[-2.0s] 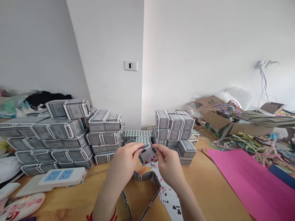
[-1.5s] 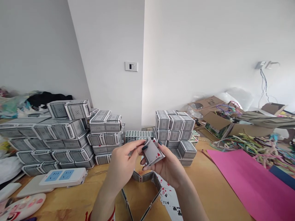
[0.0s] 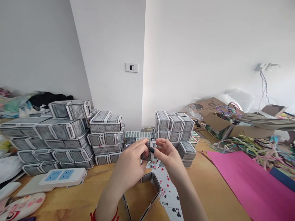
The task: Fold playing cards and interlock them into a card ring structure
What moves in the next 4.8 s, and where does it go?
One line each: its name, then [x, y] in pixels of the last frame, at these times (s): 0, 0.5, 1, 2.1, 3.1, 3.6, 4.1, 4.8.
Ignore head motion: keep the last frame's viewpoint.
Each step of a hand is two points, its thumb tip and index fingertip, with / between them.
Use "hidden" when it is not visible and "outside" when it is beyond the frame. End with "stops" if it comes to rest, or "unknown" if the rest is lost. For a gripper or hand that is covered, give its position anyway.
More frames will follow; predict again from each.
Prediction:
folded grey-backed playing card unit: [152, 150] [150, 150] [152, 152] [156, 155] [154, 160] [150, 156] [149, 155] [147, 149]
left hand: [142, 159]/[147, 160] [143, 159]/[149, 158] [145, 162]/[151, 164] [154, 165]/[158, 164] [150, 151]/[155, 163] [147, 165]/[149, 150] [152, 168]/[152, 148] [145, 159]/[147, 139]
right hand: [154, 149]/[157, 142] [151, 150]/[155, 143] [155, 150]/[157, 150] [152, 153]/[153, 153] [147, 170]/[146, 144] [149, 169]/[153, 138] [150, 165]/[154, 137] [152, 147]/[146, 144]

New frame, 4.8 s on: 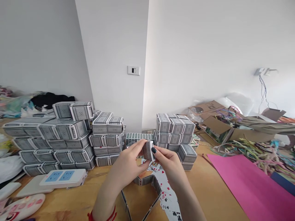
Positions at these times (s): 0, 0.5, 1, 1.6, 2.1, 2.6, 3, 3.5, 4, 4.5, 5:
folded grey-backed playing card unit: [149, 151] [150, 152] [152, 153] [154, 153] [151, 150] [148, 147] [147, 148] [147, 151] [149, 153] [150, 155] [155, 161]
left hand: [146, 160]/[149, 141] [146, 161]/[150, 141] [150, 162]/[152, 141] [152, 163]/[155, 142] [149, 159]/[150, 139] [146, 157]/[147, 138] [146, 157]/[147, 140] [149, 149]/[147, 147] [146, 145]/[143, 156] [153, 149]/[150, 162] [149, 147]/[147, 162]
right hand: [154, 149]/[148, 145] [156, 152]/[148, 149] [157, 150]/[152, 145] [159, 151]/[156, 151] [157, 151]/[154, 158] [153, 154]/[148, 152] [153, 157]/[147, 154] [147, 158]/[148, 158] [150, 157]/[152, 166] [159, 155]/[155, 161] [162, 148]/[158, 161]

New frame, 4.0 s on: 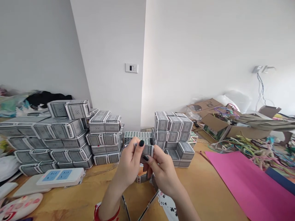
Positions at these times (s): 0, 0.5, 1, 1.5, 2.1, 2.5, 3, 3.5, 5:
folded grey-backed playing card unit: [147, 151] [148, 153] [153, 158] [153, 153] [161, 150] [161, 151] [163, 153] [161, 157] [158, 161]
left hand: [143, 144]/[141, 154] [151, 147]/[147, 160] [147, 145]/[144, 160] [154, 148]/[148, 164] [163, 153]/[155, 168] [161, 155]/[157, 172] [161, 154]/[158, 172] [152, 148]/[150, 167] [137, 144]/[138, 151]
right hand: [147, 155]/[149, 164] [156, 153]/[152, 160] [159, 147]/[156, 159] [159, 149]/[155, 151] [170, 145]/[169, 157] [169, 145]/[166, 157] [171, 143]/[171, 158] [166, 146]/[166, 160] [165, 158]/[165, 162]

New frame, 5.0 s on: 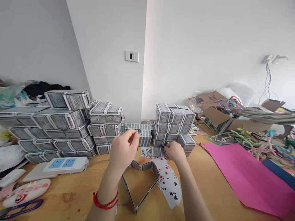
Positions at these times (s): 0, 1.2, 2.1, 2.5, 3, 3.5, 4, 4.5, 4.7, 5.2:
paired two and four of hearts cards: hidden [162, 163] [147, 137] [146, 142] [148, 139] [149, 139] stops
left hand: [139, 134]/[139, 142] [137, 137]/[135, 146] [140, 137]/[139, 144] [138, 141]/[139, 133] [141, 140]/[139, 148] [141, 139]/[135, 152] [143, 140]/[136, 152] [138, 138]/[142, 138] [138, 139]/[143, 136] [142, 139]/[147, 138]
right hand: [165, 148]/[165, 152] [170, 169]/[169, 164] [152, 142]/[154, 134] [153, 142]/[152, 138] [154, 140]/[152, 138] [155, 140]/[153, 137] [155, 140]/[153, 137] [156, 139]/[153, 138] [155, 140]/[152, 138] [157, 140]/[154, 138]

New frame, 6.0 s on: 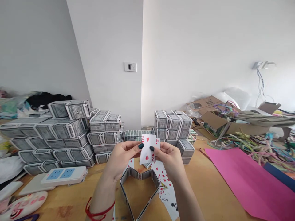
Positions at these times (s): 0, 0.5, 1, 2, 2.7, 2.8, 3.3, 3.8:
paired two and four of hearts cards: [148, 149] [146, 149] [145, 149] [148, 148] [153, 144] [157, 143] [152, 147] [148, 148]
left hand: [145, 145]/[146, 143] [143, 144]/[143, 145] [141, 143]/[141, 149] [140, 140]/[138, 151] [146, 142]/[143, 152] [149, 145]/[145, 156] [144, 142]/[147, 143] [142, 146]/[142, 149]
right hand: [153, 147]/[152, 146] [151, 148]/[150, 147] [150, 148]/[151, 150] [149, 150]/[153, 153] [157, 144]/[158, 147] [160, 143]/[161, 144] [156, 146]/[157, 147] [154, 146]/[151, 149]

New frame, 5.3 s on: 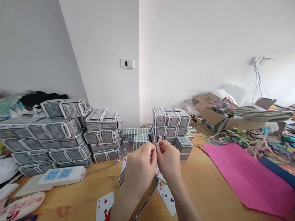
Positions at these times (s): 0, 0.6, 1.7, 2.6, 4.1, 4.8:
paired two and four of hearts cards: [157, 142] [157, 144] [154, 143] [152, 138] [145, 146] [135, 143]
left hand: [154, 151]/[155, 155] [154, 151]/[155, 156] [149, 147]/[150, 151] [147, 146]/[149, 149] [141, 143]/[140, 145] [147, 146]/[142, 146]
right hand: [156, 143]/[154, 150] [157, 142]/[157, 148] [158, 143]/[154, 140] [155, 144]/[152, 148] [148, 149]/[150, 154] [141, 151]/[140, 166]

